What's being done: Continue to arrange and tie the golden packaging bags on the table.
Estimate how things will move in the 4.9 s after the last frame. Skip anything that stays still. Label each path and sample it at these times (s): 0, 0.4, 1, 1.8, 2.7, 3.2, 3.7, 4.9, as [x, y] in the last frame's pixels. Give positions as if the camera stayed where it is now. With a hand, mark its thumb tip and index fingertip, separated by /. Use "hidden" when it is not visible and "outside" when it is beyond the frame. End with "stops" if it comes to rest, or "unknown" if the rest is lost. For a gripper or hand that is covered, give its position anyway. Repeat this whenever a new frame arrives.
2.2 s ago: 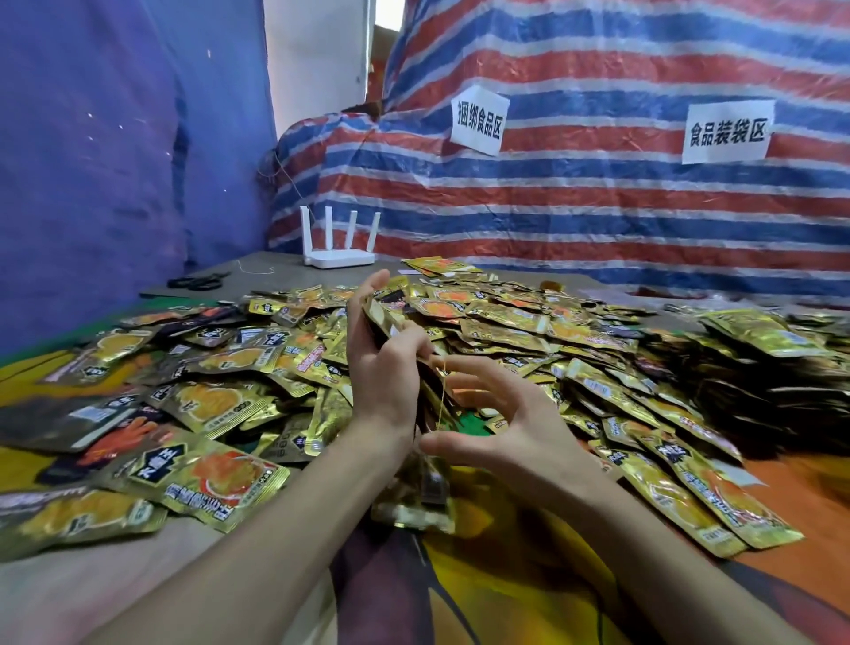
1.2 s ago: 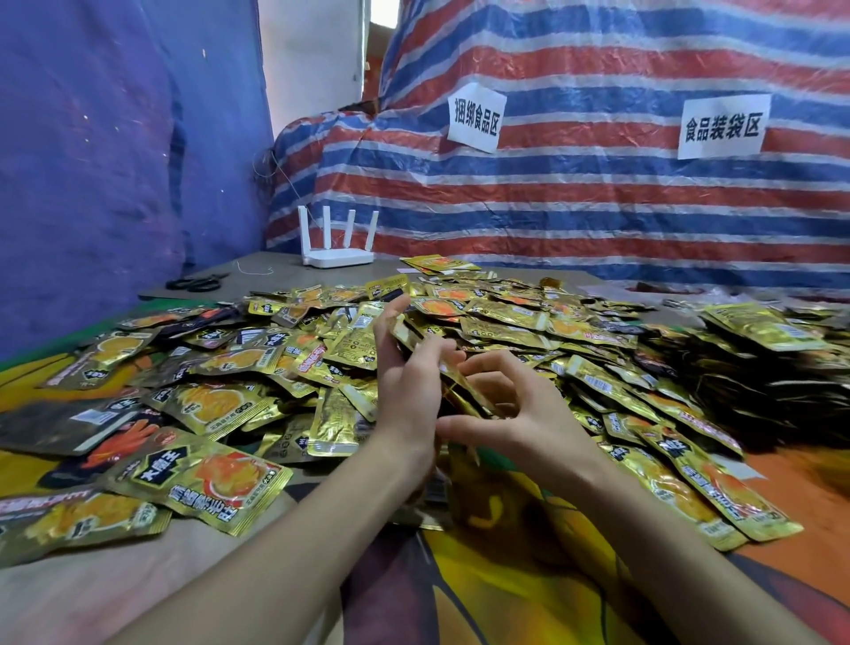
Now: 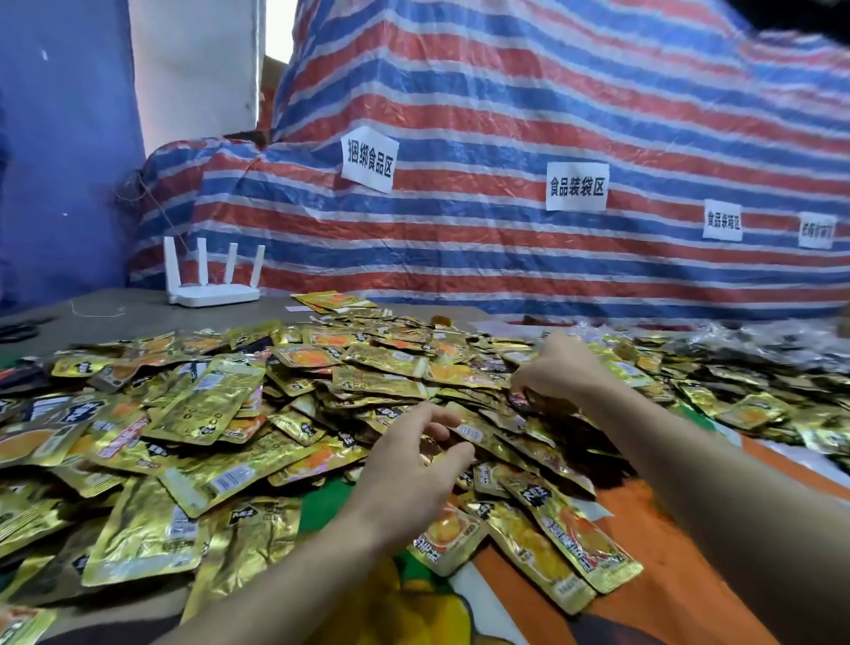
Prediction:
bundle of golden packets: hidden hidden hidden hidden [274, 401] [283, 442] [306, 454] [278, 390]
left hand: [470, 437]/[467, 418] [446, 459]/[452, 443] [356, 452]/[336, 344] [246, 483]/[239, 426] [258, 364]/[223, 362] [256, 419]/[259, 378] [298, 443]/[275, 378] [344, 418]/[257, 314]
right hand: [514, 383]/[532, 381] [505, 382]/[518, 389] [373, 434]/[395, 344] [352, 437]/[353, 403] [348, 390]/[332, 401] [356, 344]/[325, 381] [306, 403]/[255, 455] [269, 475]/[276, 420]

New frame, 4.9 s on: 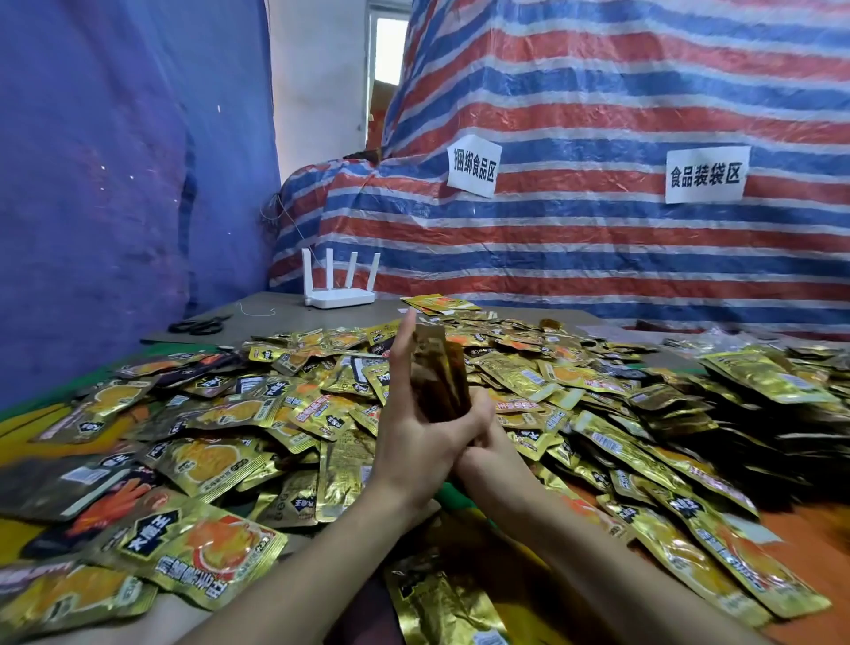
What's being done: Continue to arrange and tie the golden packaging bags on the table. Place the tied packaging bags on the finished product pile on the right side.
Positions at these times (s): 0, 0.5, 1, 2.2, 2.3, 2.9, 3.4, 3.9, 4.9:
bundle of golden packets: [437, 379] [451, 413] [473, 376] [558, 434] [550, 433] [433, 460] [426, 486] [430, 480] [428, 435]
yellow rubber band: hidden hidden hidden hidden hidden [467, 416] [471, 412] [519, 407] hidden
left hand: [496, 408]/[424, 313] [504, 442]/[476, 369] [501, 396]/[489, 349] [591, 462]/[591, 407] [588, 460]/[587, 404] [469, 441]/[478, 405] [464, 447]/[484, 411] [466, 438]/[479, 422] [425, 396]/[421, 397]
right hand: [431, 452]/[429, 406] [419, 459]/[414, 422] [560, 452]/[547, 412] outside outside [457, 424]/[465, 438] [498, 425]/[497, 431] [504, 404]/[482, 358] [410, 475]/[414, 409]

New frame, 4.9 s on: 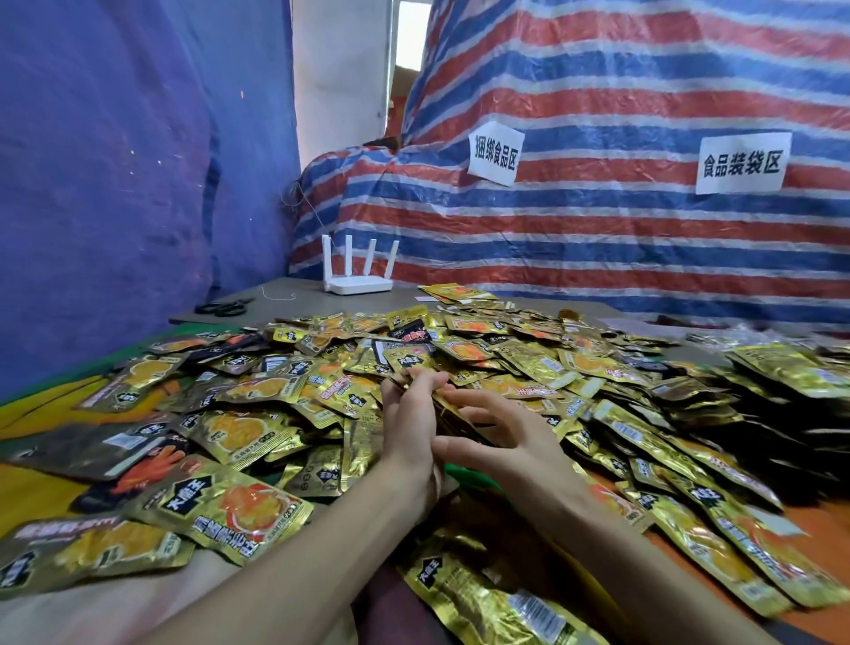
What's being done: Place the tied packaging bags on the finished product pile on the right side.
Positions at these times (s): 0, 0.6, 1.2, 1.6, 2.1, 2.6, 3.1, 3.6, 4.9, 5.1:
bundle of golden packets: [449, 415] [561, 388] hidden hidden hidden hidden hidden hidden hidden hidden
bundle of golden packets: hidden hidden hidden hidden hidden hidden [560, 342] [506, 372] [507, 389] [497, 383]
left hand: [446, 377]/[442, 379] [546, 409]/[506, 390] [540, 442]/[542, 441] [457, 428]/[439, 383] [416, 442]/[368, 400] [418, 432]/[390, 358] [434, 379]/[458, 365] [469, 332]/[462, 337] [521, 403]/[508, 360] [527, 408]/[496, 350]
right hand: [433, 450]/[437, 389] [545, 425]/[575, 395] [679, 369]/[695, 371] [487, 428]/[520, 341] [511, 423]/[511, 391] [523, 413]/[498, 375] [555, 353]/[565, 383] [546, 344]/[554, 340] [556, 344]/[496, 358] [539, 342]/[487, 351]

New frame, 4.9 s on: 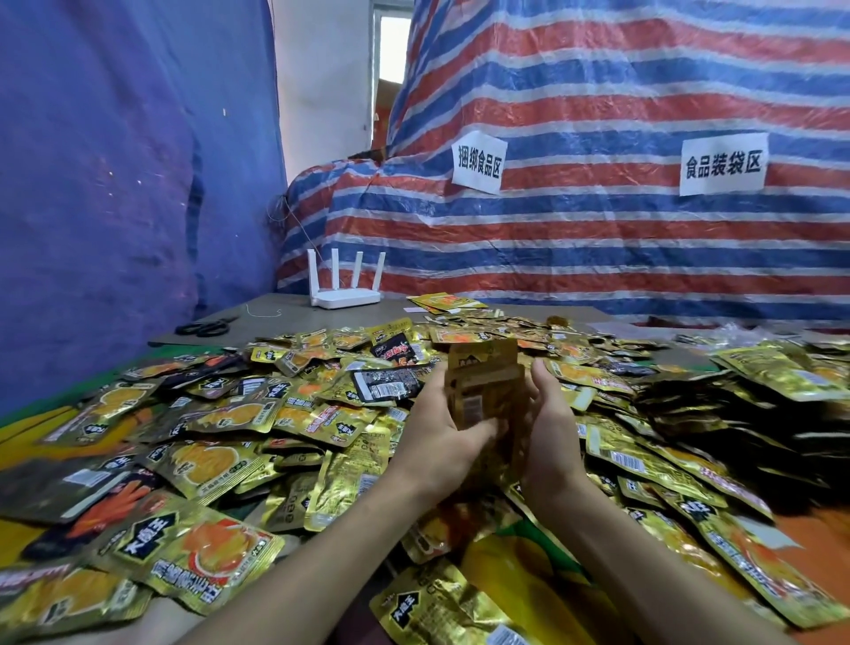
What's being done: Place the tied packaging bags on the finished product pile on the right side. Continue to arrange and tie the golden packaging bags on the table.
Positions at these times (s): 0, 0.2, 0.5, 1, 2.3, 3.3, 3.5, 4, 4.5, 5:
bundle of golden packets: [487, 406] [476, 400] [482, 424] [493, 424] [580, 433] [450, 455] [452, 464] [462, 466] [423, 420] [448, 425]
yellow rubber band: hidden hidden hidden hidden hidden [487, 431] [495, 433] [540, 429] [489, 437] [491, 423]
left hand: [502, 420]/[486, 377] [507, 425]/[474, 366] [513, 452]/[481, 383] [511, 454]/[507, 400] [611, 473]/[625, 374] [478, 438]/[484, 434] [485, 450]/[500, 424] [495, 464]/[510, 458] [446, 410]/[442, 406] [443, 380]/[455, 397]
right hand: [535, 357]/[476, 373] [518, 356]/[464, 368] [520, 353]/[464, 371] [508, 362]/[467, 361] outside [492, 423]/[488, 445] [523, 436]/[509, 446] [532, 408]/[516, 371] [467, 470]/[470, 420] [449, 461]/[462, 411]

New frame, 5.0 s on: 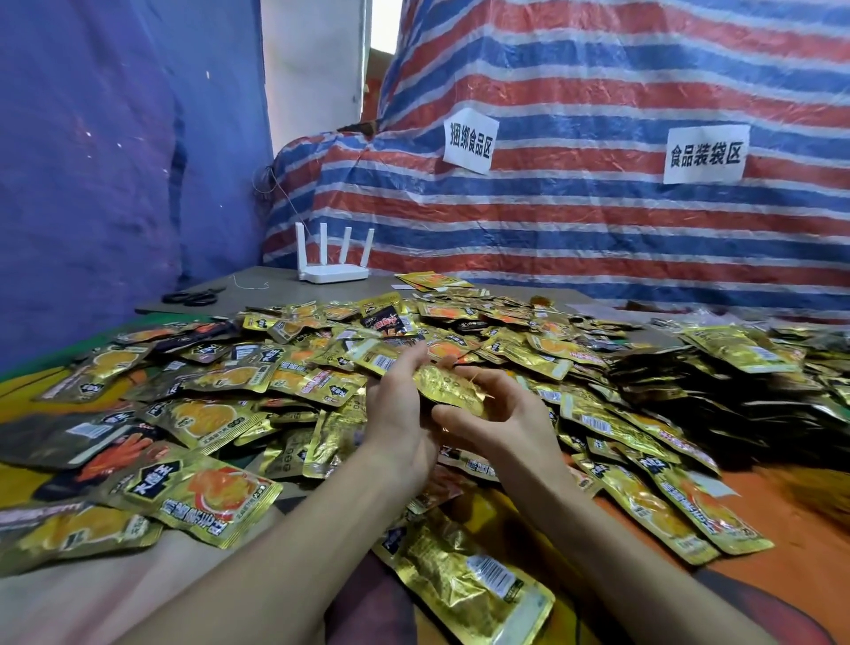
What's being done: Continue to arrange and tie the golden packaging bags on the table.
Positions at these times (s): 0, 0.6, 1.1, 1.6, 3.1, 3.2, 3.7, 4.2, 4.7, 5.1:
bundle of golden packets: [436, 384] [459, 396] [448, 400] [580, 371] hidden hidden hidden hidden hidden hidden
golden packet with barcode: [462, 580] [462, 580] [462, 580] [462, 580] [462, 580] [498, 566] hidden hidden hidden hidden
left hand: [432, 345]/[442, 361] [456, 361]/[482, 373] [467, 358]/[452, 362] [540, 392]/[510, 369] [460, 630]/[515, 519] [462, 609]/[494, 515] [446, 466]/[437, 432] [361, 436]/[356, 391] [338, 369]/[348, 374] [396, 316]/[389, 325]
right hand: [436, 414]/[449, 373] [442, 421]/[464, 380] [431, 443]/[462, 399] [567, 403]/[612, 390] [475, 484]/[458, 439] [484, 482]/[469, 439] [517, 473]/[544, 467] [541, 529]/[518, 470] [501, 470]/[511, 444] [479, 341]/[474, 342]

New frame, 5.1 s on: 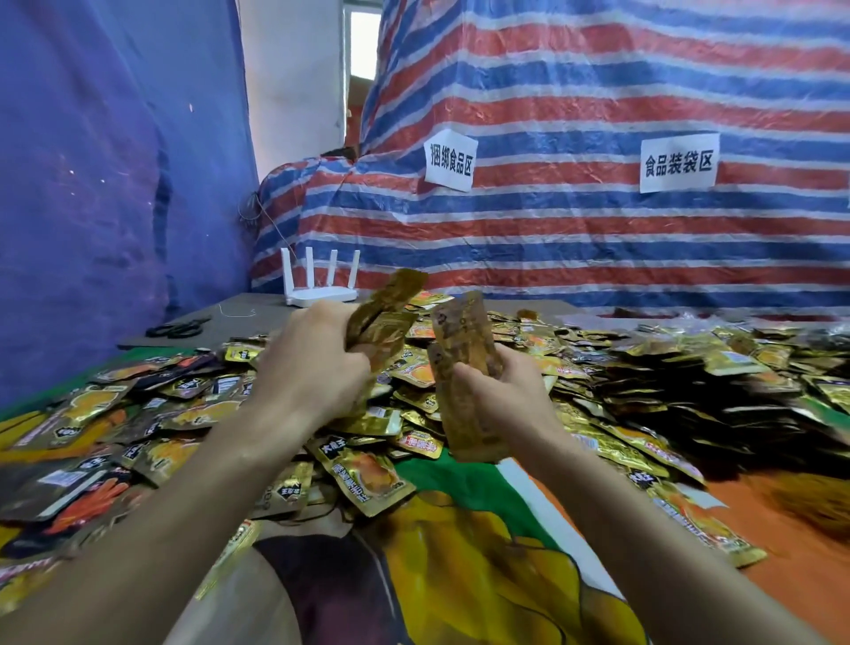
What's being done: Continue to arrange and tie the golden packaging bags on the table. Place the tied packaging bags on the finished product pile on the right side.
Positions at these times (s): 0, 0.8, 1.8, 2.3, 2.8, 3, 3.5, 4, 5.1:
bundle of golden packets: [432, 362] [435, 415] [444, 434] [430, 418] [508, 421] [528, 444] [516, 470] [456, 422] [419, 445]
yellow rubber band: hidden hidden hidden hidden hidden hidden [825, 494] [514, 397] [484, 401]
left hand: [371, 344]/[364, 355] [439, 422]/[409, 366] [469, 457]/[462, 431] [452, 438]/[458, 391] [556, 444]/[538, 404] [581, 455]/[560, 406] [564, 475]/[548, 440] [511, 422]/[489, 385] [454, 438]/[462, 432]
right hand: [457, 364]/[452, 365] [458, 377]/[426, 384] [481, 365]/[413, 378] [451, 399]/[443, 382] [779, 434]/[770, 443] [828, 526]/[828, 532] outside [513, 386]/[513, 392] [469, 398]/[453, 351]

